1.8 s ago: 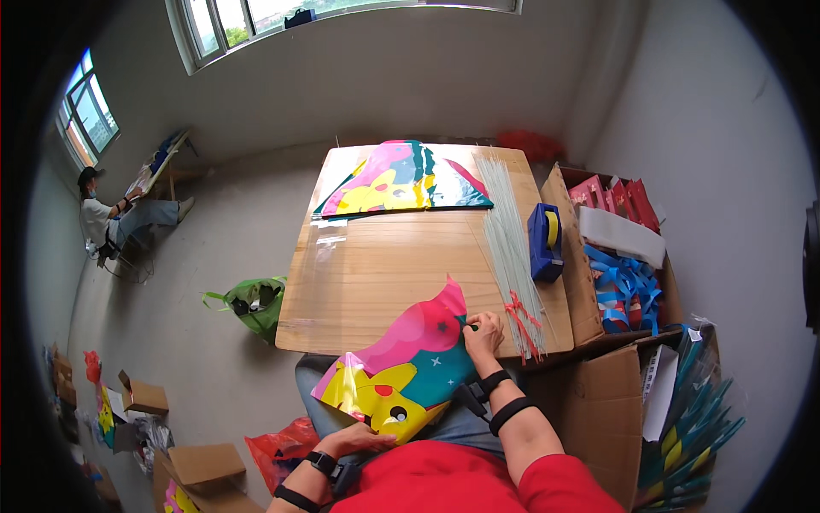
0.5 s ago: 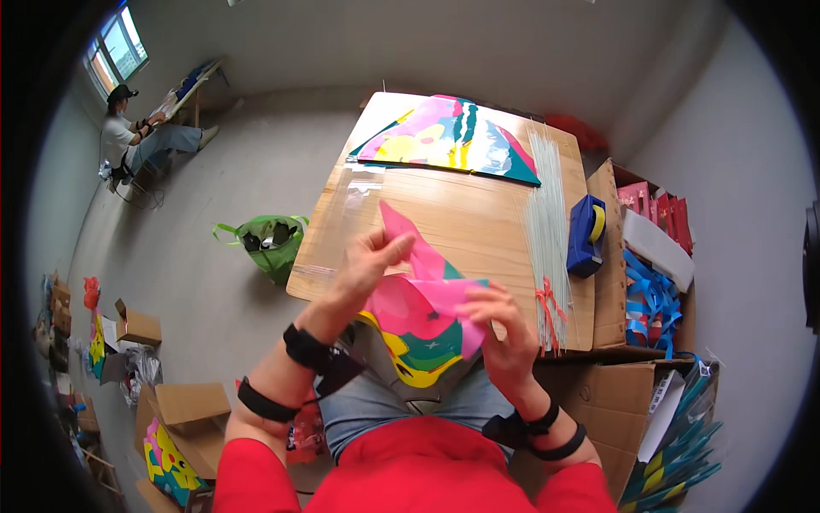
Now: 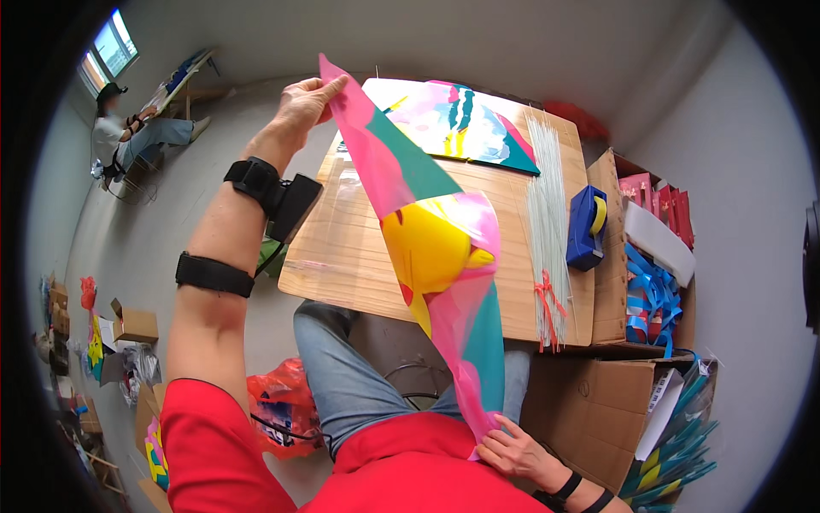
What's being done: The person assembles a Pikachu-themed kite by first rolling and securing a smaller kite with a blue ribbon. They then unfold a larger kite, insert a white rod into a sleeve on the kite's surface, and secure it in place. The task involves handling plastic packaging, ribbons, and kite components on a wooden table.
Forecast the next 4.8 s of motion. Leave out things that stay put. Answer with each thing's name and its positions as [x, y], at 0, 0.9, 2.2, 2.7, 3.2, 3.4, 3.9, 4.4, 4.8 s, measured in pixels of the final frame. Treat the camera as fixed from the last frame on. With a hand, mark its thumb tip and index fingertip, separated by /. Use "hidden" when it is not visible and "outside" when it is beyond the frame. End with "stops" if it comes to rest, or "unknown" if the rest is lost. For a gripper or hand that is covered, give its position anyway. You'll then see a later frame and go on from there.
pink and teal Pikachu kite sheet: [436, 254] [427, 278] [410, 265] [433, 274] [422, 266] [424, 260] [431, 283] [423, 284] [413, 266]
left hand: [348, 77]/[342, 90] [299, 66]/[306, 65] [356, 299]/[323, 274] [331, 272]/[316, 250] [356, 288]/[340, 281] [350, 292]/[336, 284] [345, 297]/[335, 289] [346, 306]/[337, 301] [346, 305]/[335, 289]
right hand: [488, 453]/[484, 447] [525, 386]/[521, 372] [481, 264]/[491, 261] [527, 275]/[532, 279] [505, 254]/[502, 258] [532, 247]/[532, 247] [545, 262]/[556, 251] [460, 212]/[466, 199] [482, 201]/[488, 192]

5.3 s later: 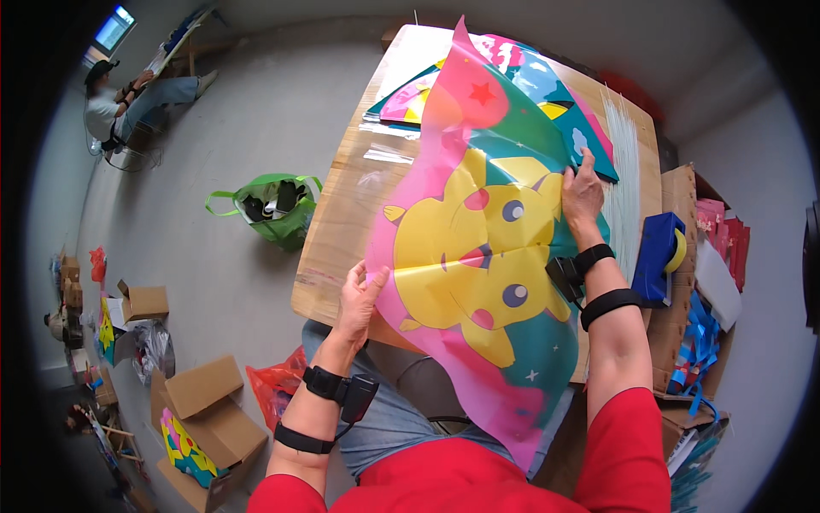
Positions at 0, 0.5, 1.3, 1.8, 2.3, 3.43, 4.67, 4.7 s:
pink and teal Pikachu kite sheet: [480, 250] [457, 264] [470, 265] [464, 261] stops
left hand: [380, 274]/[368, 261] [378, 293]/[366, 258] [452, 287]/[445, 233] [437, 329]/[432, 266] [449, 330]/[443, 279] [413, 293]/[387, 250] [566, 350]/[591, 338] [565, 349]/[589, 337]
right hand: [564, 168]/[581, 147] [565, 228]/[577, 208] [481, 357]/[492, 323] [533, 295]/[562, 263] [495, 305]/[519, 261] [430, 314]/[447, 271] [597, 349]/[599, 348] [596, 349]/[597, 349]

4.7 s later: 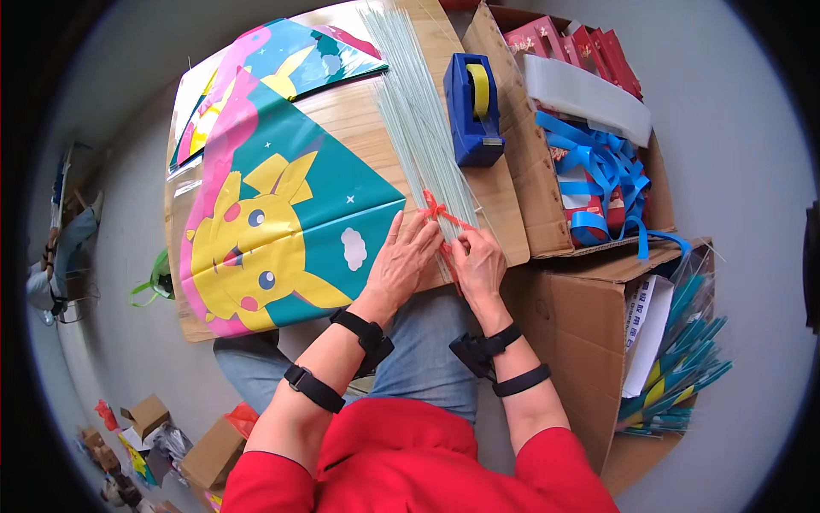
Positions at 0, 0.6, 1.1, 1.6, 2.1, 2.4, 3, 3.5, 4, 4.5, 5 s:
thin white rod: hidden hidden hidden [442, 172] [474, 293] [467, 322] [373, 318] [370, 327] [443, 288] [479, 358] [483, 399]
left hand: [419, 258]/[442, 232] [419, 258]/[444, 233] [421, 258]/[448, 233] [421, 260]/[449, 235] [420, 258]/[444, 232] [447, 300]/[460, 270] [382, 288]/[404, 279] [381, 306]/[390, 314] [385, 344]/[402, 317] [409, 382]/[445, 363] [395, 405]/[438, 388]
right hand: [458, 241]/[462, 240] [455, 233]/[460, 236] [451, 241]/[465, 239] [458, 254]/[466, 252] [501, 401]/[502, 401] [484, 406]/[485, 403] [654, 339]/[656, 334] [605, 325]/[605, 327] [615, 327]/[613, 318] [675, 340]/[671, 335] [631, 362]/[633, 360]

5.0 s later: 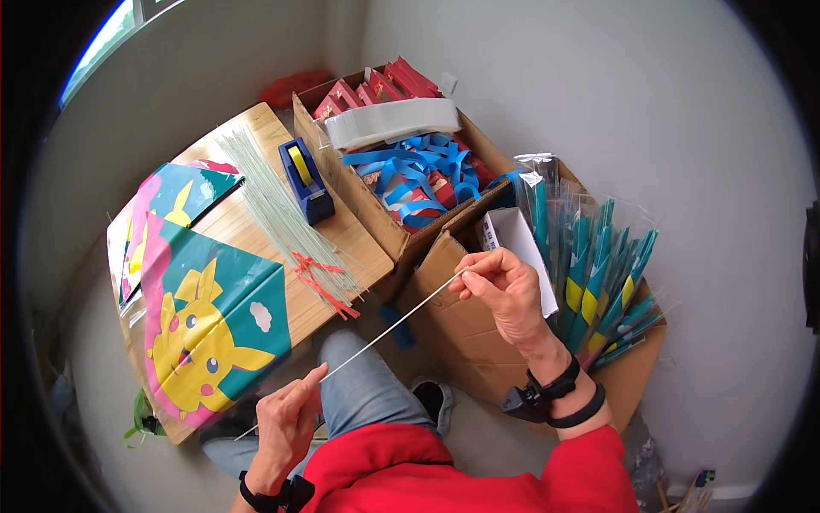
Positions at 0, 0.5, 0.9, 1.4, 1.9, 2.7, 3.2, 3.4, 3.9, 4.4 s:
thin white rod: [352, 358] [317, 371] [290, 389] [279, 398] [285, 410] [246, 436] [227, 397] [231, 373] [219, 332] [222, 329]
left hand: [308, 402]/[325, 369] [284, 420]/[296, 385] [267, 426]/[275, 393] [271, 420]/[271, 391] [284, 424]/[285, 401] [252, 436]/[243, 418] [236, 399]/[229, 393] [234, 380]/[229, 372] [241, 349]/[232, 336] [235, 342]/[227, 334]
right hand: [467, 274]/[468, 271] [435, 272]/[424, 262] [400, 292]/[393, 283] [398, 288]/[396, 286] [363, 282]/[355, 272] [280, 368]/[271, 369] [240, 388]/[233, 385] [242, 366]/[236, 363] [234, 322]/[231, 319] [234, 319]/[233, 316]

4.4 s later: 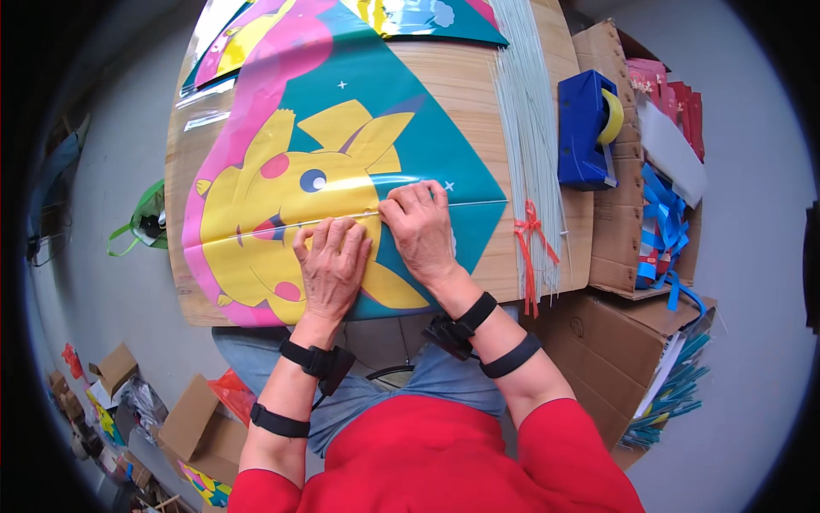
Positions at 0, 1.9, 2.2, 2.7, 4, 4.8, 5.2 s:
left hand: [364, 241]/[362, 228] [362, 218]/[361, 210] [363, 219]/[361, 210] unknown

